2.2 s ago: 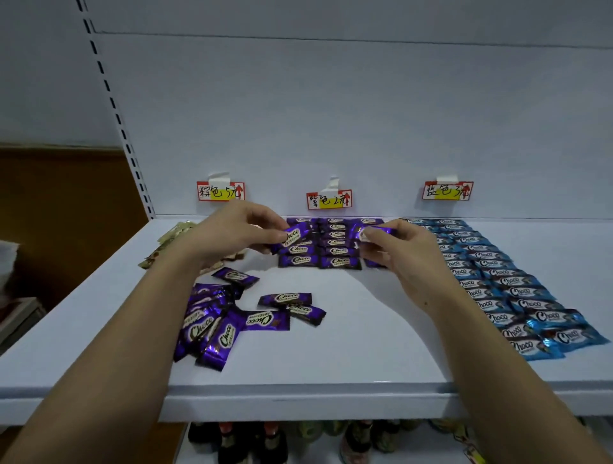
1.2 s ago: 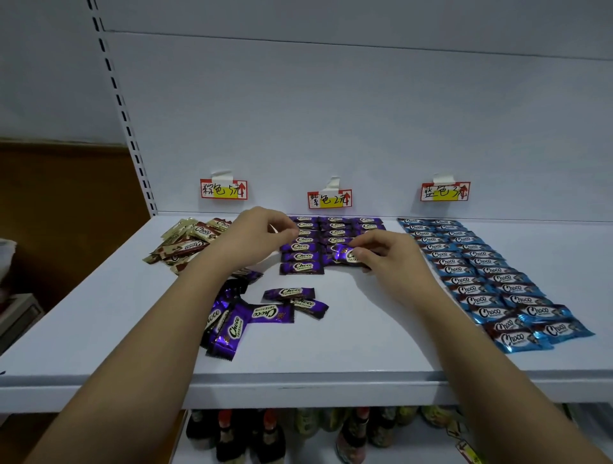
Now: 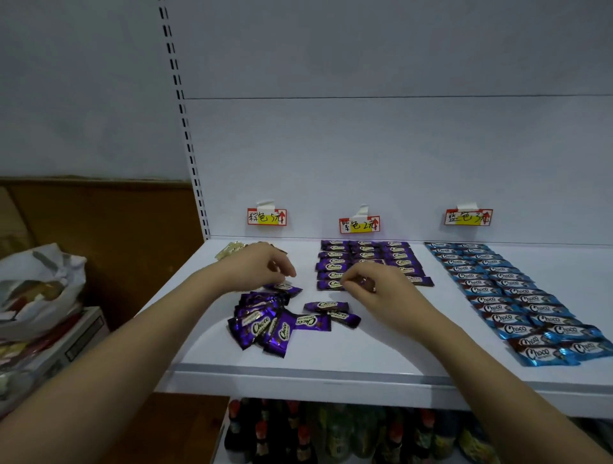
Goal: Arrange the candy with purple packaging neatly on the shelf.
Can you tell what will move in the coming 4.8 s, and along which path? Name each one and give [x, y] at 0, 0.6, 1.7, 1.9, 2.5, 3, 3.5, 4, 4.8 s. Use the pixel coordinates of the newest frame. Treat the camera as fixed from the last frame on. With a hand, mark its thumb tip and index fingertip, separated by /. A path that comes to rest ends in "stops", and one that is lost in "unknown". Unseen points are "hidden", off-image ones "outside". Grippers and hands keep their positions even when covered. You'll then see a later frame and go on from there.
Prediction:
purple Choco candy packet: [284, 288] [280, 284] [348, 304] [343, 309] [331, 296] [338, 297] [334, 301] stops
purple Choco candy packet: [327, 306] [322, 307] [426, 285] [414, 287] [416, 290] [418, 293] [418, 293] [418, 293] hidden
purple Choco candy packet: [343, 318] [343, 318] [343, 318] [343, 318] [343, 318] [343, 318] [343, 318] [342, 314] [405, 297]
purple Choco candy packet: [310, 321] [310, 321] [310, 321] [310, 321] [310, 321] [310, 321] [310, 321] [305, 304] [340, 284]
left hand: [287, 275]/[296, 274] [282, 287]/[288, 276] [346, 302]/[351, 295] [341, 307]/[348, 301] [328, 295]/[333, 286] [332, 291]/[338, 286] [314, 318]/[321, 311] [311, 309]/[314, 300] [343, 291]/[348, 277]
right hand: [345, 281]/[339, 282] [329, 292]/[323, 296] [428, 277]/[424, 278] [418, 280]/[413, 282] [381, 291]/[374, 291] [368, 314]/[358, 308] [359, 306]/[352, 306] [345, 313]/[340, 306] [405, 285]/[401, 282]

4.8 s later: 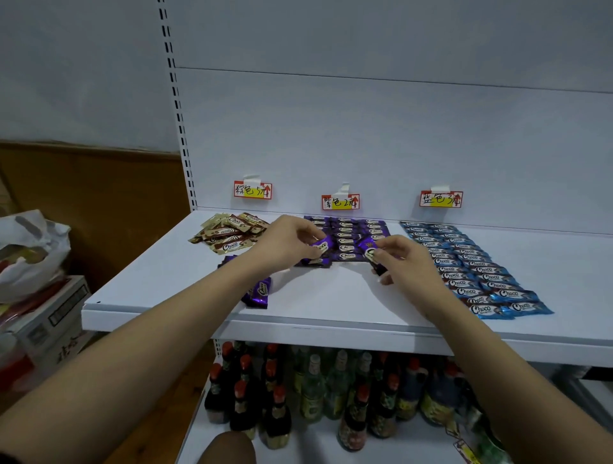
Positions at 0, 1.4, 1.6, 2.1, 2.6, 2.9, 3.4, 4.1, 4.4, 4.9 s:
purple Choco candy packet: [373, 255] [382, 265] [389, 268] stops
purple Choco candy packet: [319, 248] [347, 264] stops
purple Choco candy packet: [260, 291] [260, 291] [260, 291] [260, 291] [260, 291] [273, 276] [288, 259] [304, 261] [314, 251] [356, 263]
purple Choco candy packet: hidden hidden hidden hidden hidden hidden [236, 270] [235, 246] [264, 229] [309, 274]
left hand: [321, 253]/[326, 241] [369, 279]/[375, 280] [369, 278]/[376, 280] [281, 247]/[294, 243] [256, 285]/[255, 271] [252, 269]/[254, 251] [251, 267]/[258, 263] [250, 256]/[256, 237] [268, 233]/[259, 219] [309, 269]/[311, 264]
right hand: [377, 250]/[373, 247] [390, 258]/[383, 259] [393, 256]/[390, 256] [327, 257]/[318, 256] [254, 289]/[252, 277] [267, 282]/[268, 265] [301, 258]/[289, 253] [298, 264]/[299, 256] [310, 253]/[309, 245] [357, 257]/[350, 252]

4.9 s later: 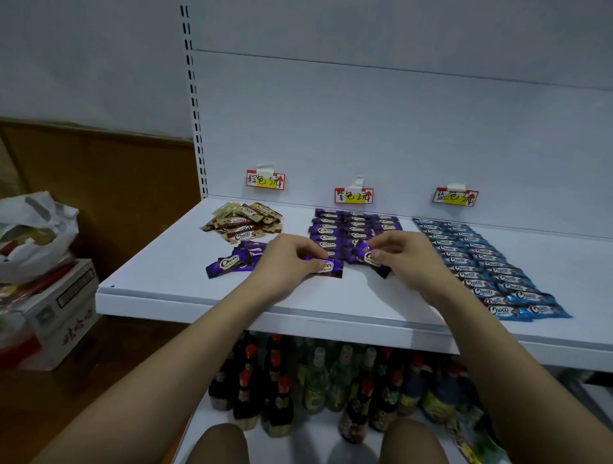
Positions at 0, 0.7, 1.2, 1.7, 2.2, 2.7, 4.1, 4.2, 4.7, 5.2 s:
purple Choco candy packet: [372, 258] [365, 273] [365, 271] [370, 270] stops
purple Choco candy packet: [227, 264] [227, 264] [227, 264] [227, 264] [215, 248] [199, 232] [360, 254] [347, 247] [346, 252] [326, 276]
purple Choco candy packet: hidden hidden hidden [254, 263] [235, 262] [231, 267] [409, 256] [413, 265] [405, 268] [412, 271]
left hand: [325, 262]/[327, 257] [338, 276]/[338, 264] [342, 287]/[340, 259] [230, 243]/[242, 237] [224, 257]/[226, 247] [197, 239]/[203, 227] [354, 254]/[360, 246] [341, 249]/[345, 241] [341, 253]/[345, 245] [323, 269]/[329, 262]
right hand: [373, 252]/[367, 246] [368, 276]/[360, 273] [365, 280]/[358, 267] [284, 250]/[277, 246] [249, 260]/[242, 239] [242, 268]/[238, 260] [418, 252]/[408, 251] [421, 257]/[409, 259] [414, 259]/[409, 253] [365, 289]/[357, 284]

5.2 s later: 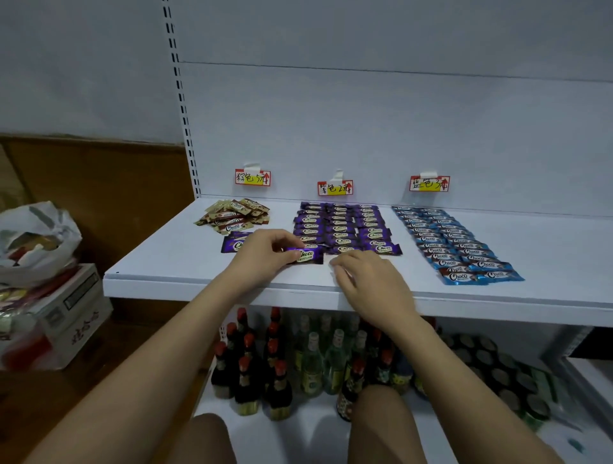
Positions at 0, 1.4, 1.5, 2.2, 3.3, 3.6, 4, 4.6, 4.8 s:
purple Choco candy packet: [236, 245] [232, 244] [219, 231] [208, 222] [338, 249] [346, 259] [347, 257] hidden hidden
purple Choco candy packet: hidden hidden [243, 240] [239, 223] [389, 249] [388, 258] stops
left hand: [301, 250]/[305, 244] [232, 244]/[231, 238] [212, 228]/[212, 223] [201, 228]/[208, 217] [338, 245]/[340, 241] [343, 253]/[347, 250] [339, 241]/[345, 242] [240, 237]/[244, 228] [243, 241]/[242, 233]
right hand: [338, 265]/[332, 262] [269, 223]/[259, 222] [267, 222]/[256, 221] [243, 222]/[245, 218] [392, 247]/[389, 243] [388, 252]/[382, 253] [382, 243]/[375, 244] [277, 227]/[267, 227] [267, 220]/[257, 221]

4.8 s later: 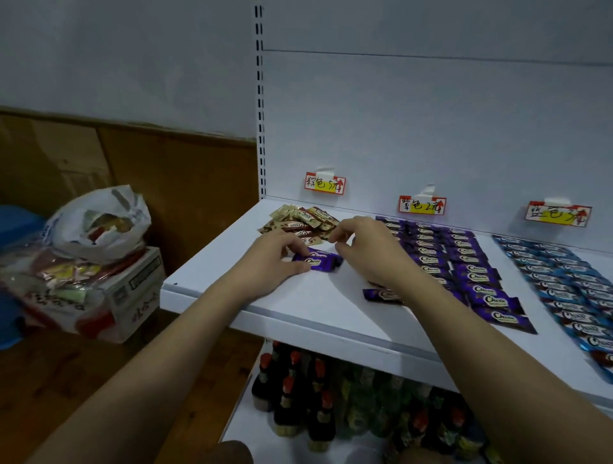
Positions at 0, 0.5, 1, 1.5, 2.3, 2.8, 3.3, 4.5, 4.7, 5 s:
purple Choco candy packet: [313, 261] [274, 230] [279, 239] [284, 240] [389, 309] [395, 312] [390, 306] stops
purple Choco candy packet: hidden [312, 257] [316, 242] [326, 226] [448, 301] [448, 319] hidden hidden [447, 320] [447, 320]
purple Choco candy packet: hidden hidden [320, 256] [320, 256] [320, 256] [320, 256] [326, 260] [344, 245] [363, 256] [402, 269]
left hand: [311, 263]/[310, 253] [260, 227]/[274, 227] [270, 237]/[284, 227] [278, 235]/[292, 228] [391, 305]/[398, 298] [403, 328]/[408, 309] [331, 266]/[331, 252] [329, 257]/[334, 247] [343, 250]/[352, 245] [393, 251]/[400, 249]
right hand: [341, 241]/[328, 241] [307, 242]/[306, 244] [317, 239]/[313, 235] [332, 228]/[326, 220] [456, 301]/[451, 295] [451, 308]/[440, 310] [401, 271]/[392, 272] [343, 255]/[341, 257] [366, 263]/[368, 256] [408, 263]/[405, 265]

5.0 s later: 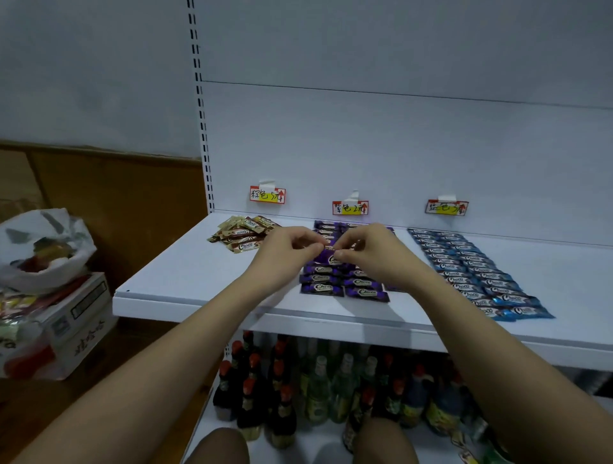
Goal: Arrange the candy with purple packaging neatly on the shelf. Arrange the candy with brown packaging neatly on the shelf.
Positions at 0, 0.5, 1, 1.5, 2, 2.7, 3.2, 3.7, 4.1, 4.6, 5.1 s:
purple Choco candy packet: [330, 257] [414, 296] [412, 301] stops
pile of brown candy packets: [243, 232] [243, 232] [243, 232] [243, 232] [249, 233] [244, 244] [234, 270] [237, 266] stops
brown and gold Choco candy packet: hidden hidden hidden hidden hidden hidden hidden hidden [244, 241] [269, 229] [266, 226]
brown and gold Choco candy packet: hidden hidden hidden hidden hidden hidden hidden hidden [219, 245] [221, 245] [205, 223]
left hand: [321, 243]/[327, 241] [296, 268]/[293, 260] [296, 270]/[294, 263] [261, 254]/[250, 238] [240, 212]/[236, 209] [244, 199]/[256, 222] [237, 217]/[251, 235] [224, 219]/[235, 225] [214, 231]/[228, 231] [223, 249]/[225, 233] [195, 218]/[203, 212]
right hand: [334, 252]/[332, 254] [414, 284]/[408, 290] [415, 265]/[407, 268] [301, 237]/[302, 236] [247, 215]/[270, 209] [256, 220]/[255, 226] [244, 237]/[244, 245] [237, 224]/[233, 229] [239, 246]/[241, 237] [276, 230]/[267, 224] [273, 227]/[269, 228]

